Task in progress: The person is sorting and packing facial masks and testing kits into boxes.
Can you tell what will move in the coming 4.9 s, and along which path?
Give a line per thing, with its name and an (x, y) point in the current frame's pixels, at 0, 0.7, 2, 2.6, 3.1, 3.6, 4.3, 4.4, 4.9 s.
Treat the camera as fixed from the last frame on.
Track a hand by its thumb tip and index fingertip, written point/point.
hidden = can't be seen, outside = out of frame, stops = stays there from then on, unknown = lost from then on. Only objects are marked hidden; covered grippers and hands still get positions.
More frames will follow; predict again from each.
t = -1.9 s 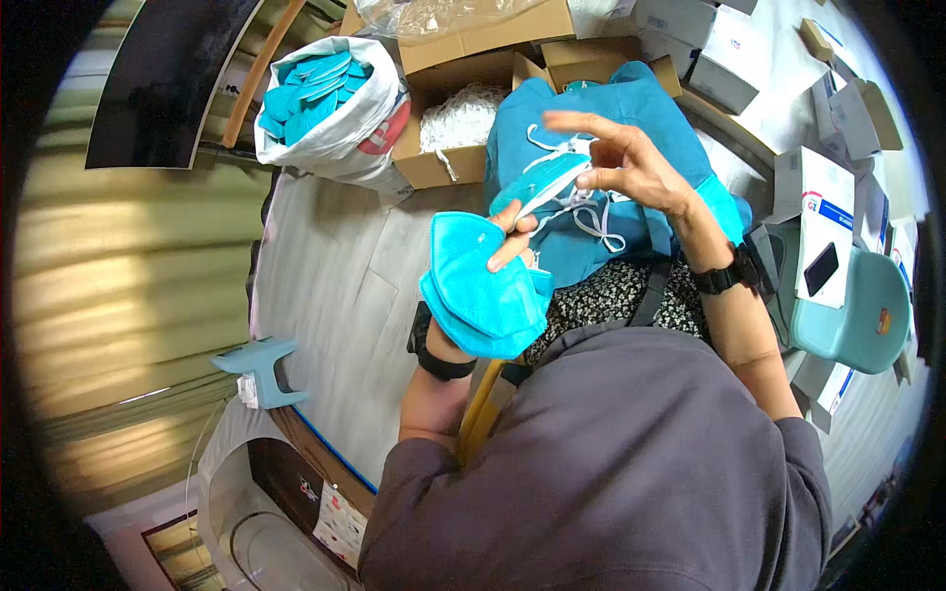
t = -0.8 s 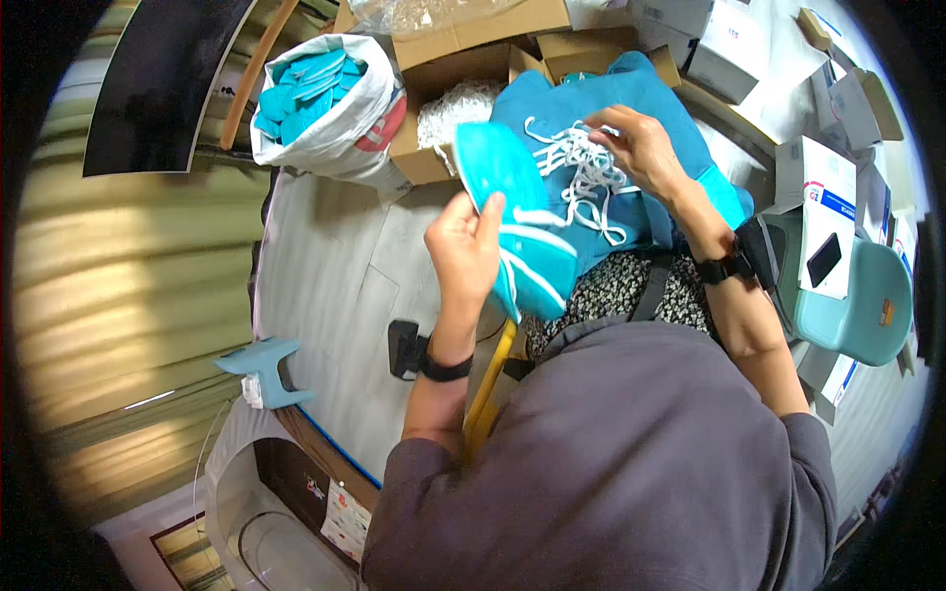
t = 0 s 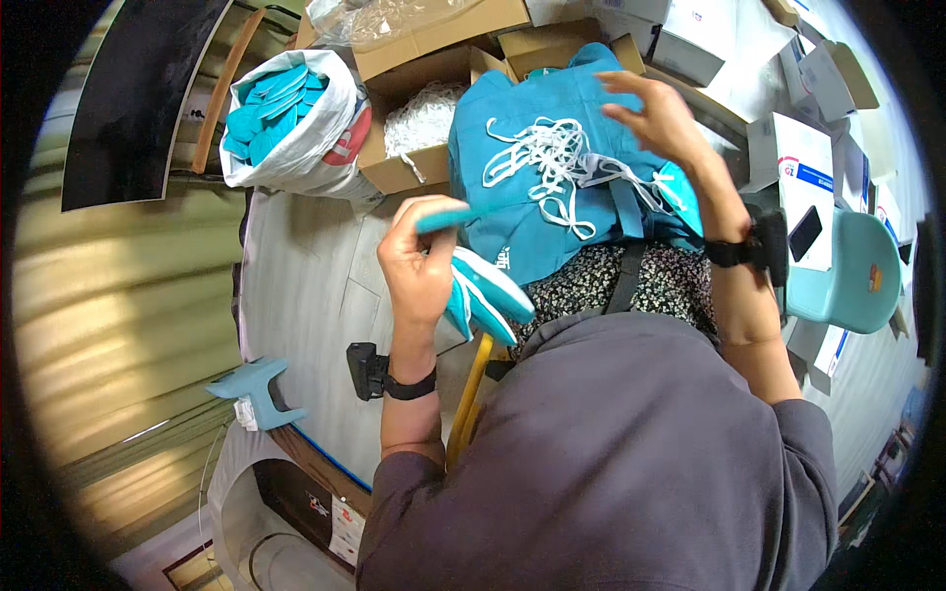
stack of teal masks: (480, 288) (547, 265) (580, 217) (574, 251) (559, 239) (488, 305) (546, 274) (552, 273) (536, 264)
single teal mask: (678, 195) (622, 127) (534, 88) (547, 144) (519, 116) (487, 152) (530, 148) (525, 152) (501, 145)
left hand: (450, 218)/(453, 201) (574, 194)/(560, 161) (545, 132)/(551, 135) (549, 184)/(537, 193) (524, 159)/(510, 138) (477, 196)/(485, 202) (531, 187)/(535, 180) (532, 189)/(534, 181) (502, 174)/(506, 163)
right hand: (604, 108)/(604, 81) (635, 103)/(627, 89) (557, 148)/(570, 134) (599, 100)/(606, 98) (548, 161)/(554, 161) (629, 97)/(616, 75) (546, 163)/(554, 140) (537, 179)/(544, 167) (555, 172)/(559, 148)

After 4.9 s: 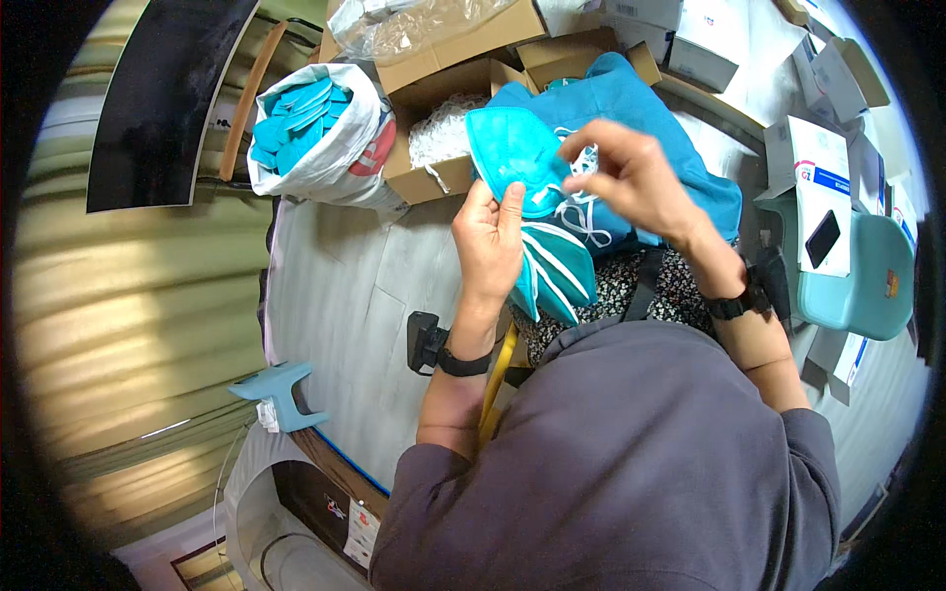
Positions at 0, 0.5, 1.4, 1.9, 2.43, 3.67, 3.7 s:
stack of teal masks: (553, 272) (519, 280) (476, 107) hidden hidden hidden hidden
bunch of white elastic straps: (584, 199) (584, 199) (584, 199) (584, 199) (538, 164) hidden hidden
left hand: (520, 185)/(524, 175) (506, 195)/(507, 178) (473, 128)/(465, 123) (412, 117)/(399, 101) (602, 212)/(584, 153) (552, 69)/(538, 50) (552, 62)/(540, 42)
right hand: (571, 183)/(574, 160) (593, 124)/(588, 98) (557, 114)/(555, 90) (634, 173)/(632, 108) (595, 193)/(582, 182) outside outside

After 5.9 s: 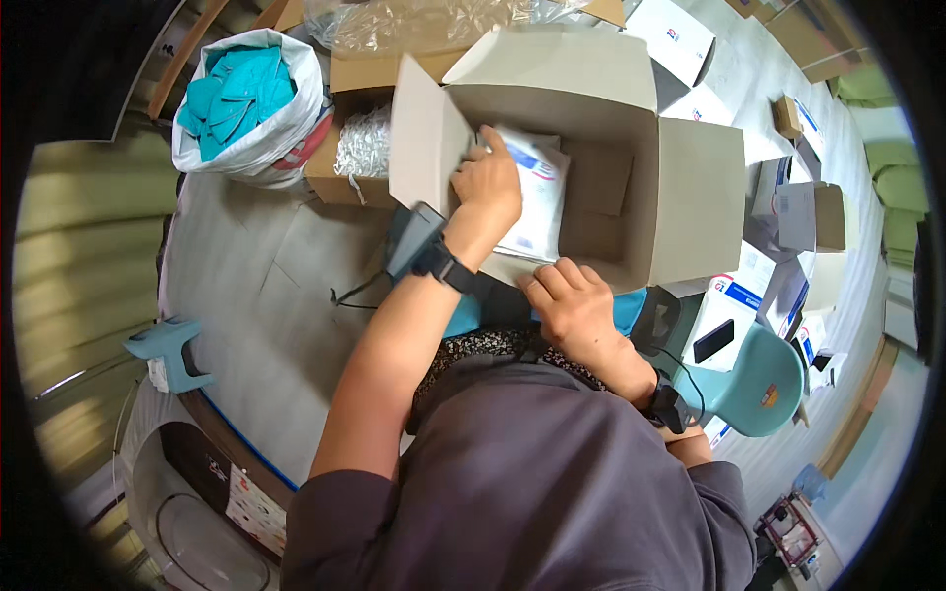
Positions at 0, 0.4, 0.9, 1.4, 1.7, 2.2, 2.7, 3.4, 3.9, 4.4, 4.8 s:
white and blue cardboard box: (569, 189) (541, 172) (526, 168) (706, 183) (833, 237) (806, 275) stops
bunch of white mask packets: (529, 192) (495, 172) (490, 201) (493, 39) (492, 124) (470, 207) (477, 269) (477, 286) (469, 265) (464, 287) (477, 307)
left hand: (520, 171)/(495, 138) (555, 177)/(551, 178) (502, 175)/(498, 175) (451, 93)/(420, 47) (446, 138)/(488, 130) (492, 249)/(518, 236) (501, 262)/(494, 235) (506, 249)/(495, 244) (523, 346)/(517, 349) (478, 233)/(473, 227) (498, 249)/(489, 243)
right hand: (538, 304)/(528, 285) (530, 312)/(525, 296) (536, 293)/(538, 288) (722, 227)/(716, 214) (863, 231)/(878, 218) (531, 200)/(547, 164) (517, 242)/(530, 205) (516, 243)/(524, 246) (533, 222)/(545, 224) (513, 236)/(523, 230) (511, 246)/(512, 243)

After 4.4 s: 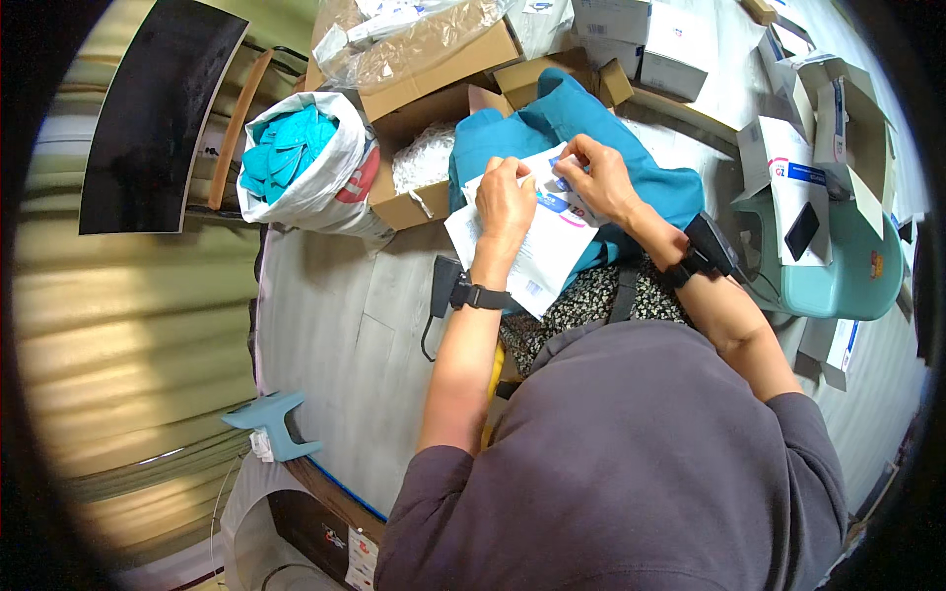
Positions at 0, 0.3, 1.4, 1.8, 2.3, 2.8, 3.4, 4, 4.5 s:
bunch of white mask packets: (535, 233) (549, 236) (568, 229) (551, 247) (570, 220) (541, 222) (536, 227) (556, 254) (567, 243)
bunch of teal masks with white straps: hidden hidden (552, 195) (534, 165) (532, 265) (467, 243) (373, 194) (515, 209) (540, 200)
left hand: (530, 180)/(523, 176) (546, 171)/(536, 169) (547, 194)/(531, 180) (486, 130)/(484, 127) (564, 221)/(561, 209) (495, 162)/(493, 141) (348, 137)/(367, 138) (546, 172)/(538, 162) (561, 178)/(552, 167)
right hand: (558, 163)/(567, 159) (554, 161)/(557, 166) (572, 150)/(582, 154) (575, 152)/(586, 154) (565, 160)/(579, 161) (566, 162)/(574, 163) (562, 182)/(572, 181) (560, 202)/(572, 194) (583, 176)/(592, 144)

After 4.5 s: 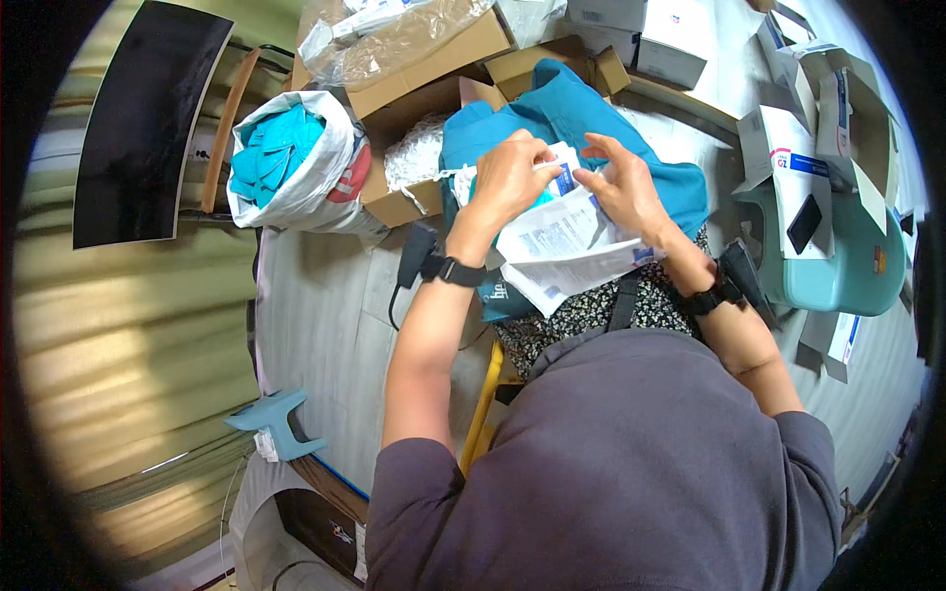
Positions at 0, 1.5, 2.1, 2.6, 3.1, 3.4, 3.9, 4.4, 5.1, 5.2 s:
bunch of white mask packets: (565, 239) (596, 241) (564, 219) (584, 249) (600, 232) (599, 238) (589, 235) (626, 221) (608, 247) (608, 247)
bunch of teal masks with white straps: (535, 195) (502, 254) (407, 192) (445, 194) (488, 245) (490, 249) (406, 206) (486, 217) (497, 220) (489, 215)
left hand: (558, 172)/(548, 160) (547, 211)/(551, 194) (365, 158)/(373, 156) (553, 192)/(535, 187) (447, 183)/(452, 199) (449, 173)/(458, 173) (341, 162)/(356, 169) (512, 156)/(497, 148) (560, 163)/(548, 165) (555, 169)/(547, 176)
right hand: (580, 170)/(589, 136) (570, 162)/(576, 157) (564, 160)/(564, 149) (553, 159)/(561, 160) (596, 180)/(581, 145) (556, 213)/(554, 179) (562, 191)/(573, 165) (604, 147)/(614, 162) (568, 163)/(575, 163) (565, 155)/(576, 160)

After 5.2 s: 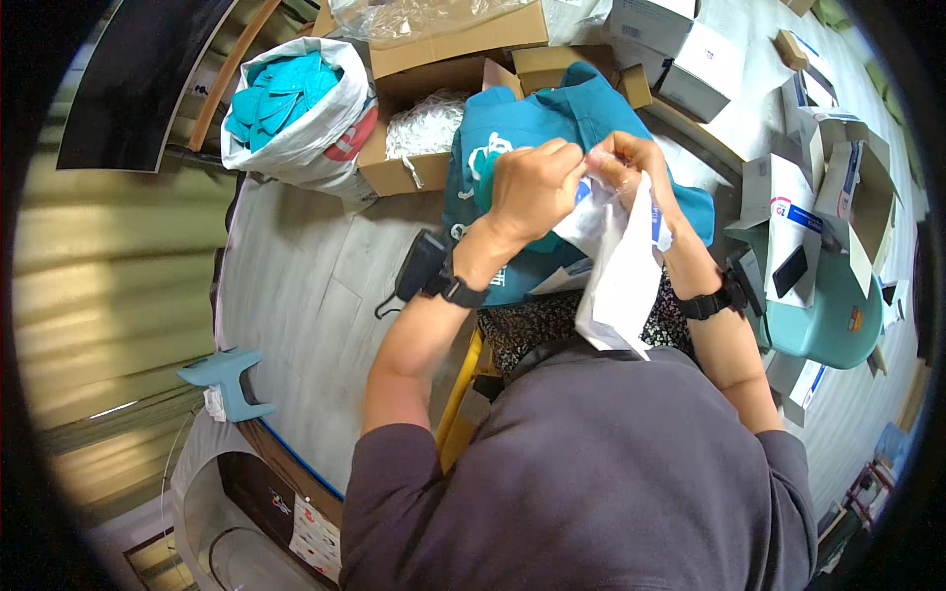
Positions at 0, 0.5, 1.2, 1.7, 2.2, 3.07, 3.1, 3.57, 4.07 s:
bunch of white mask packets: (616, 254) (668, 240) (618, 274) (666, 135) outside outside outside hidden hidden
bunch of teal masks with white straps: (506, 199) (523, 194) (525, 227) (470, 171) (489, 194) (486, 191) (488, 191) (493, 186) (498, 247)
left hand: (582, 168)/(572, 172) (464, 130)/(460, 146) (547, 158)/(540, 144) (427, 115)/(451, 111) (517, 150)/(522, 149) (503, 155)/(525, 149) (503, 155)/(525, 149) (531, 147)/(529, 146) (505, 208)/(522, 208)
right hand: (591, 156)/(599, 164) (658, 170)/(626, 127) (576, 184)/(588, 177) (643, 110)/(638, 119) outside outside outside (573, 48)/(556, 26) (711, 291)/(694, 274)

